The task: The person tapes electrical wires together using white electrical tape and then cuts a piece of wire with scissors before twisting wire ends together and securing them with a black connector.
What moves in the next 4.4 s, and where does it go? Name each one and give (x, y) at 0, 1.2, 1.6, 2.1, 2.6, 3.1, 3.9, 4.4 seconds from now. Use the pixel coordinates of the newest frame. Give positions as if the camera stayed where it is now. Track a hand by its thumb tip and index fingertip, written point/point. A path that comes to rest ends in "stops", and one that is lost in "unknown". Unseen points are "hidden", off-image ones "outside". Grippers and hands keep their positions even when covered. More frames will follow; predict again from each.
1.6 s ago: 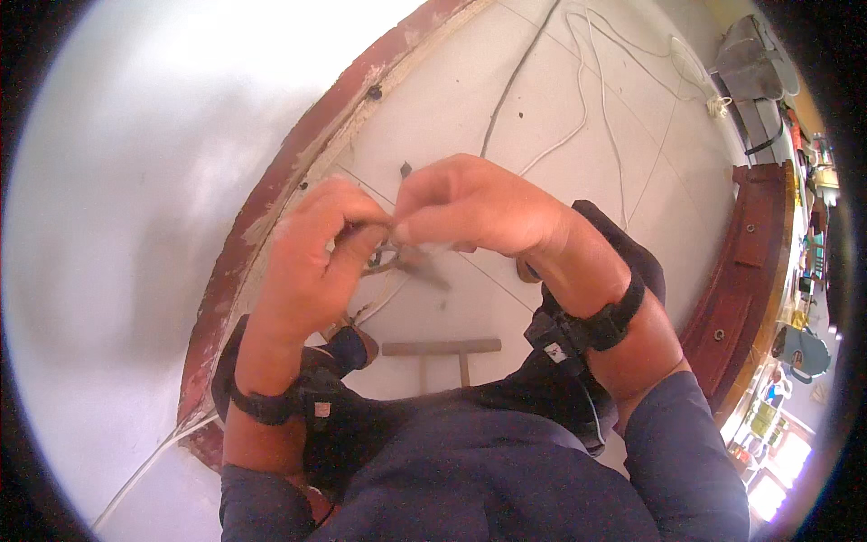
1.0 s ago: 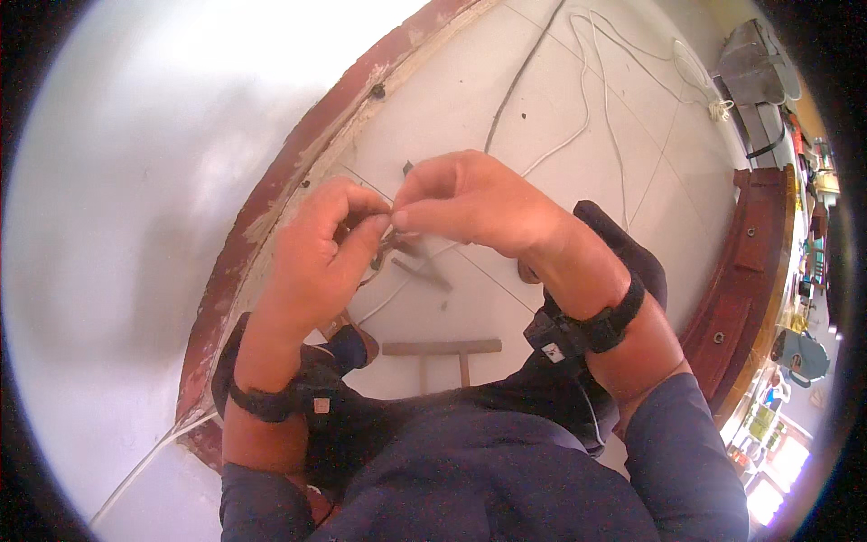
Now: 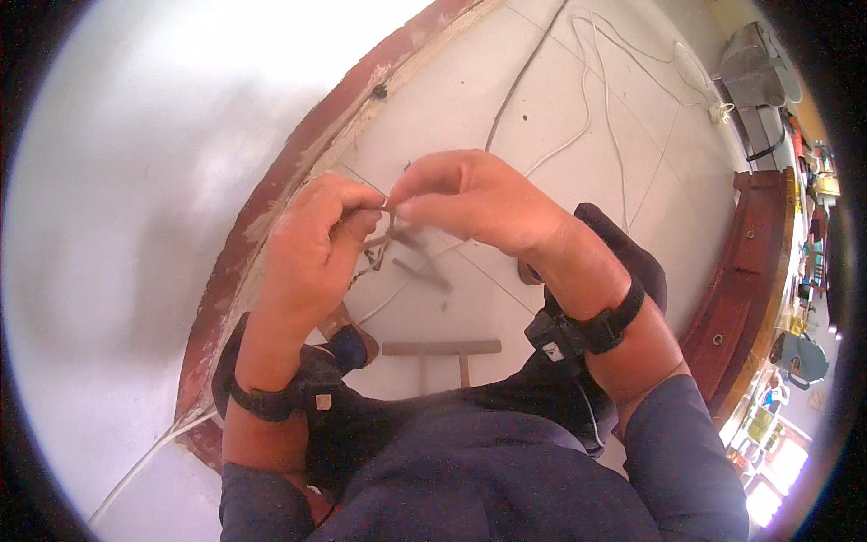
dark electrical cable with spliced wires: (394, 226) (388, 237) (381, 236) (392, 217) (399, 229) (415, 223) (410, 245) (395, 225)
left hand: (367, 207)/(371, 199) (367, 209)/(362, 224) (367, 212)/(362, 219) (340, 194)/(352, 179) (361, 220)/(367, 206) (386, 235)/(397, 221) (390, 233)/(400, 221) (376, 209)/(382, 200)
right hand: (403, 208)/(398, 210) (393, 217)/(399, 231) (394, 215)/(396, 221) (427, 221)/(399, 197) (424, 193)/(402, 186) (425, 191)/(407, 186) (417, 232)/(409, 192) (402, 232)/(404, 195)

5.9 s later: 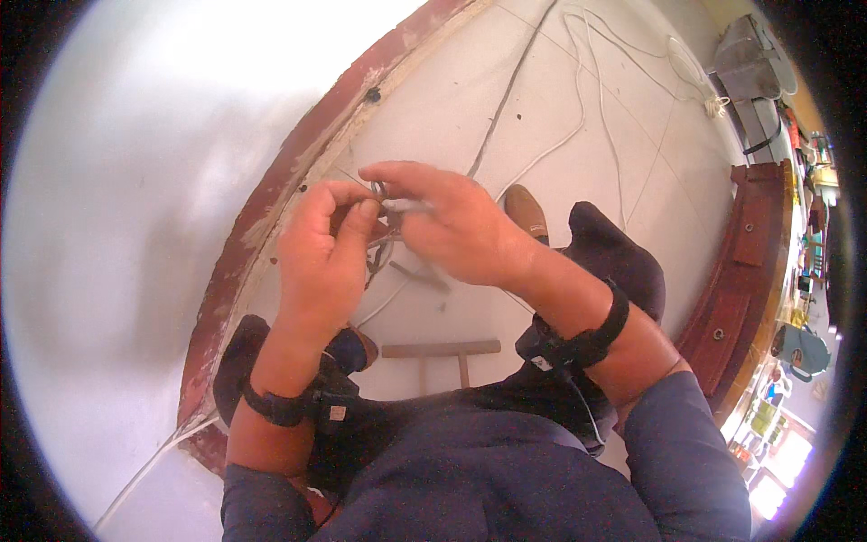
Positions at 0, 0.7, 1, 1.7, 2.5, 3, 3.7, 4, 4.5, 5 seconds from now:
dark electrical cable with spliced wires: (387, 207) (388, 205) (389, 202) (386, 201) (381, 204) (390, 223) (396, 230) (404, 221) (405, 222) (394, 233)
left hand: (369, 200)/(370, 195) (371, 207)/(369, 200) (373, 209)/(371, 202) (365, 199)/(367, 192) (363, 198)/(364, 187) (363, 210)/(371, 204) (352, 201)/(354, 203) (359, 249)/(360, 231) (340, 231)/(350, 214) (376, 221)/(376, 206)
right hand: (404, 218)/(375, 172) (387, 224)/(385, 185) (394, 214)/(394, 194) (390, 208)/(385, 195) (388, 205)/(395, 201) (394, 206)/(397, 203) (396, 196)/(402, 192) (403, 186)/(408, 185) (401, 188)/(406, 187) (398, 211)/(399, 205)

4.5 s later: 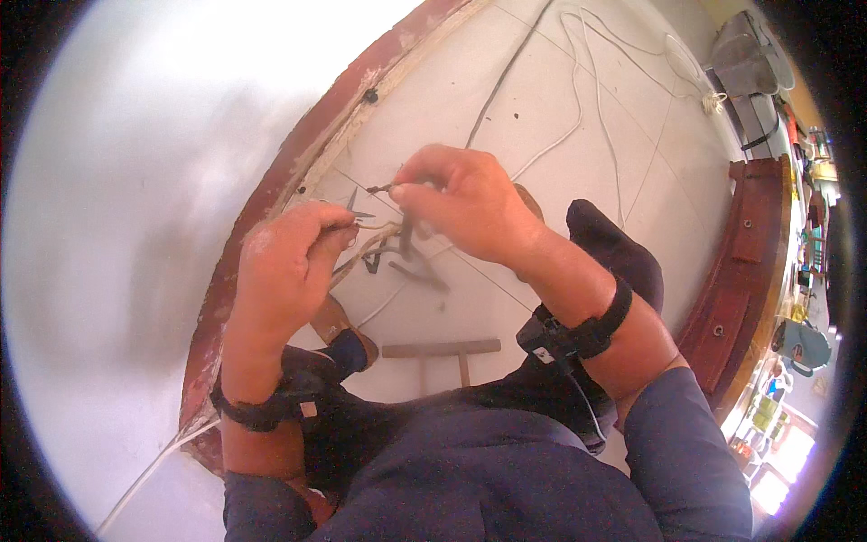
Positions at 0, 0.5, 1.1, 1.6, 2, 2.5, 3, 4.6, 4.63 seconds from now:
dark electrical cable with spliced wires: (404, 224) (393, 235) (387, 238) (388, 224) (385, 218) (389, 227) (394, 218) stops
left hand: (339, 233)/(349, 216) (375, 223)/(375, 208) (363, 225)/(364, 217) (371, 224)/(363, 221) (362, 238)/(361, 198) (376, 226)/(376, 214) (380, 232)/(377, 204) (382, 224)/(374, 209) (383, 225)/(370, 201)
right hand: (399, 190)/(405, 189) (397, 213)/(397, 207) (398, 227)/(395, 216) (397, 231)/(394, 214) (404, 216)/(401, 207) (403, 225)/(397, 220) (408, 213)/(402, 206) stops

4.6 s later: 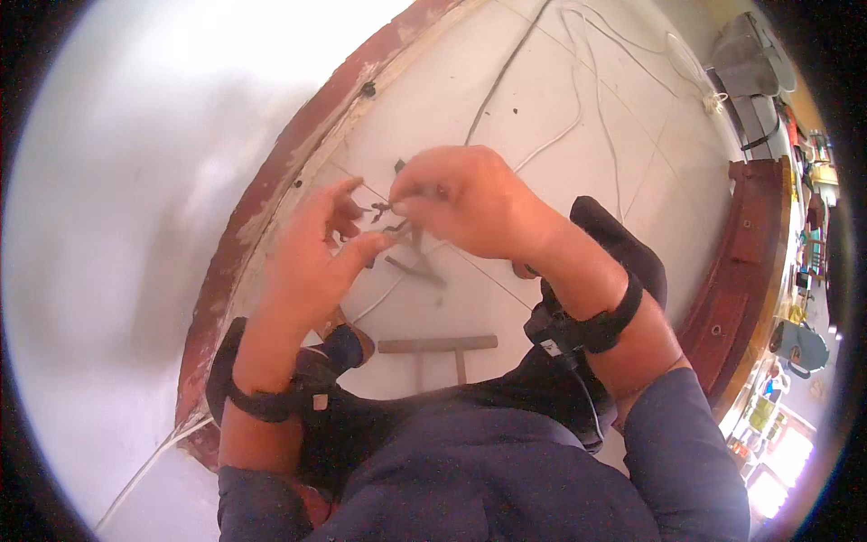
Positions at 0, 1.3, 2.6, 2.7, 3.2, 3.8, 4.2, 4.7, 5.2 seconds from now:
dark electrical cable with spliced wires: (389, 211) (387, 223) (402, 226) (402, 227) (393, 230) (405, 233) (399, 220) (388, 224) (390, 219)
left hand: (378, 219)/(365, 194) (371, 215)/(385, 221) (381, 219)/(380, 185) (381, 219)/(380, 189) (378, 205)/(371, 207) (376, 218)/(389, 194) (382, 217)/(380, 206) (386, 229)/(379, 221) (382, 222)/(377, 212)
right hand: (407, 206)/(402, 196) (405, 207)/(399, 199) (403, 203)/(400, 202) (402, 204)/(400, 202) (401, 211)/(400, 207) (398, 208)/(400, 207) (408, 220)/(404, 211) (409, 217)/(402, 211) (406, 223)/(400, 214)

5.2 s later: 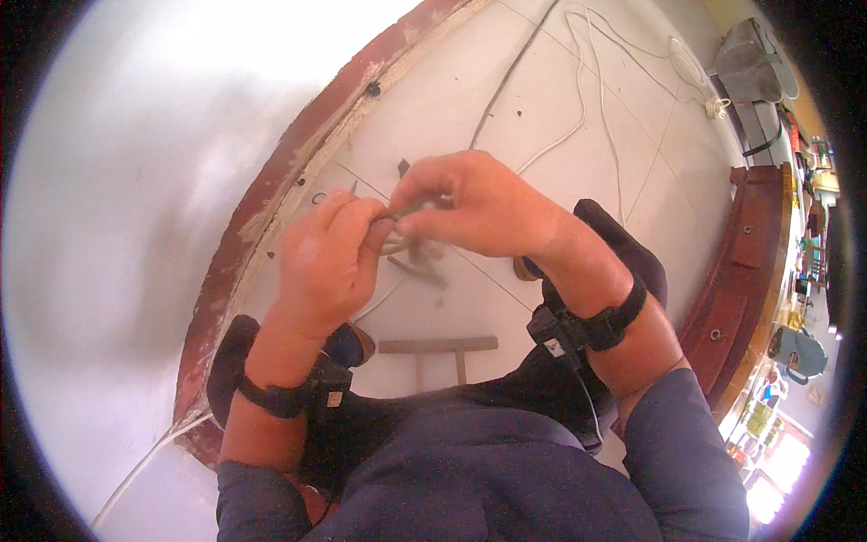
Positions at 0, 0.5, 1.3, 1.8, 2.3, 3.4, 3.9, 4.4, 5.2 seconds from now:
dark electrical cable with spliced wires: (394, 217) (413, 208) (402, 192) (381, 182) (376, 181) (383, 188) (382, 199) (373, 197) (371, 192)
left hand: (387, 220)/(382, 210) (398, 227)/(381, 213) (385, 230)/(372, 205) (333, 213)/(330, 196) (330, 199)/(325, 192) (349, 194)/(343, 197) (364, 204)/(362, 187) (358, 205)/(358, 181) (353, 208)/(347, 183)
right hand: (410, 222)/(405, 212) (415, 181)/(410, 168) (422, 145)/(416, 134) (406, 175)/(402, 139) (402, 199)/(397, 160) (404, 192)/(391, 165) (395, 204)/(393, 185) (380, 210)/(381, 146) (394, 196)/(375, 159)

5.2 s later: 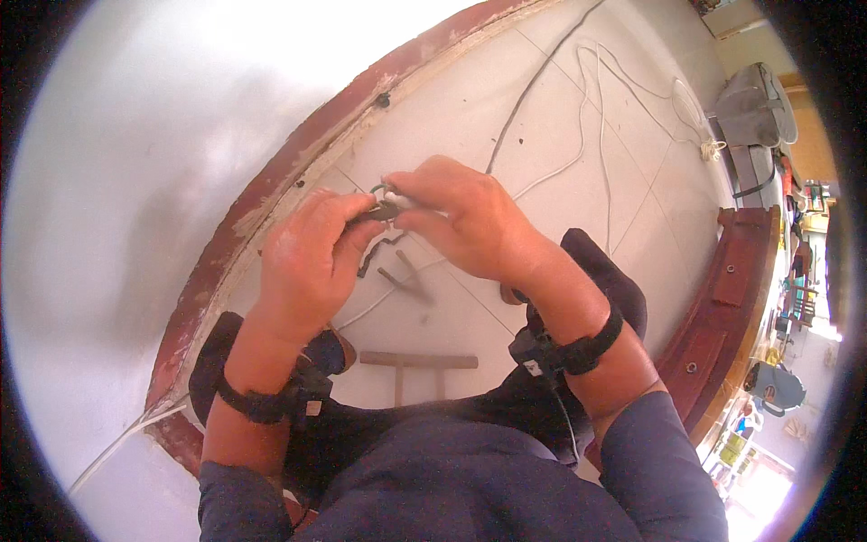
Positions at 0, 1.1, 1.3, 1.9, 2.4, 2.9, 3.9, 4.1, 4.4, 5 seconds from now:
dark electrical cable with spliced wires: (387, 207) (388, 217) (384, 218) (379, 221) (380, 221) (376, 223) (376, 221) stops
left hand: (368, 220)/(367, 195) (365, 211)/(370, 211) (357, 212)/(363, 205) (377, 231)/(367, 205) (374, 239)/(365, 215) (368, 243)/(358, 222) (372, 237)/(362, 214) (369, 227)/(359, 208) (369, 230)/(361, 211) (361, 236)/(355, 215)
right hand: (407, 213)/(394, 176) (415, 222)/(390, 188) (416, 219)/(387, 180) (420, 219)/(387, 188) (405, 234)/(384, 196) (396, 237)/(399, 197) (392, 234)/(394, 212) (396, 237)/(396, 201) (397, 235)/(396, 205) (398, 215)/(382, 198)

